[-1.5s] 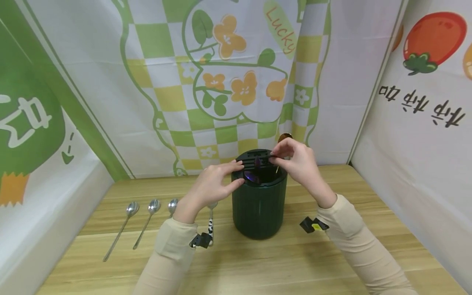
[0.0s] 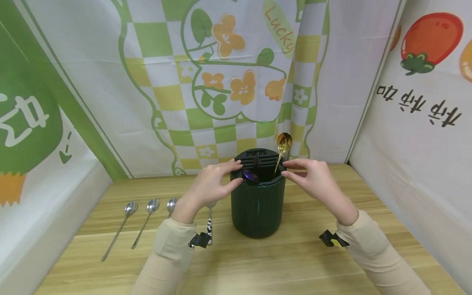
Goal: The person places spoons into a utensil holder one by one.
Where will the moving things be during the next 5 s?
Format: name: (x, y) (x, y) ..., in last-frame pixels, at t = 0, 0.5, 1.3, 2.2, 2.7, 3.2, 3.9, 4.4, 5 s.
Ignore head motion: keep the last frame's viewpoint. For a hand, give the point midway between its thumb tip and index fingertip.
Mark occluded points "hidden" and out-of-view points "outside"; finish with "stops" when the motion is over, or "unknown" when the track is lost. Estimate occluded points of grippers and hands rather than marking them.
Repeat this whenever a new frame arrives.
left hand: (236, 171) (235, 171) (223, 172) (205, 179) (193, 186) (188, 197) (192, 209) (193, 210) (199, 213)
right hand: (276, 169) (274, 172) (269, 177) stops

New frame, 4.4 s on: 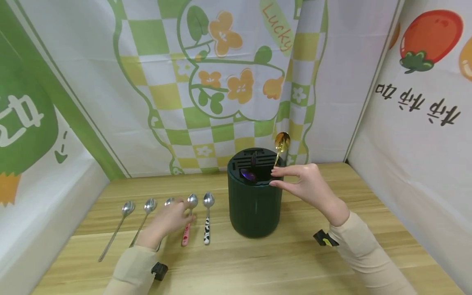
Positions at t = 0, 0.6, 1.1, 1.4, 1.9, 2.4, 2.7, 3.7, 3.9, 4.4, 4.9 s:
left hand: (190, 210) (197, 213) (200, 217) (202, 216) (202, 213) (201, 215) (201, 217) (203, 218) (203, 217) (201, 218) (199, 212)

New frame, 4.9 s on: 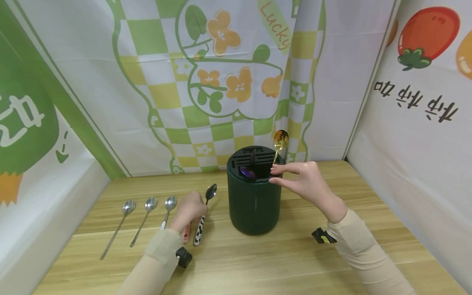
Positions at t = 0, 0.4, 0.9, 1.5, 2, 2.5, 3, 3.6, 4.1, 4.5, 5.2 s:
spoon with black-and-white cow-print handle: (203, 216) (204, 211) (202, 201) (202, 190) (205, 175) (207, 156) (213, 150) (215, 145) (221, 140) (228, 139) (235, 141)
left hand: (198, 210) (197, 207) (197, 198) (197, 187) (199, 172) (202, 154) (207, 149) (209, 144) (214, 138) (221, 136) (228, 141)

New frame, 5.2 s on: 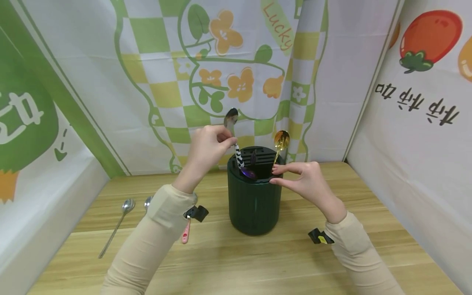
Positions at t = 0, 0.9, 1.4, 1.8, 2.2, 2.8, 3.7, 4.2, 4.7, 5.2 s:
spoon with black-and-white cow-print handle: (236, 142) (240, 152) (240, 156) (240, 158) (240, 165) hidden hidden hidden hidden hidden
left hand: (230, 141) (236, 148) (235, 154) (235, 157) (230, 156) (208, 160) (193, 184) (187, 201) (185, 211) (185, 212)

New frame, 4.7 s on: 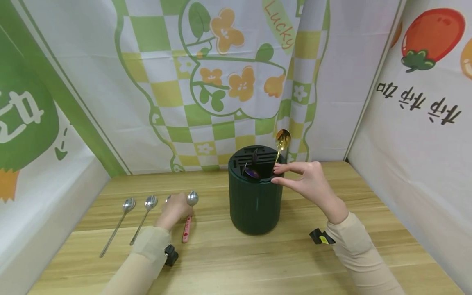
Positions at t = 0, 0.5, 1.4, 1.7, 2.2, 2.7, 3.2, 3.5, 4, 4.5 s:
spoon with pink handle: (189, 217) (189, 217) (189, 217) (189, 217) (189, 218) (188, 218) (188, 217) (187, 216) (188, 210) (192, 203)
left hand: (186, 211) (186, 211) (185, 212) (185, 213) (186, 213) (186, 213) (185, 212) (184, 211) (184, 205) (188, 198)

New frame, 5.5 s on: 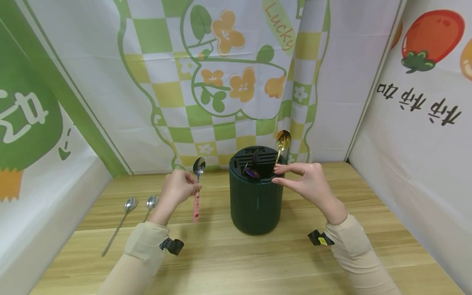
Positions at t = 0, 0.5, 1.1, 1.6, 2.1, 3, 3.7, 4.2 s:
spoon with pink handle: (198, 190) (202, 178) (210, 167) (216, 161) (222, 152) (234, 144) (242, 143) (248, 145)
left hand: (195, 185) (198, 176) (207, 165) (212, 159) (217, 150) (230, 142) (237, 141) (243, 142)

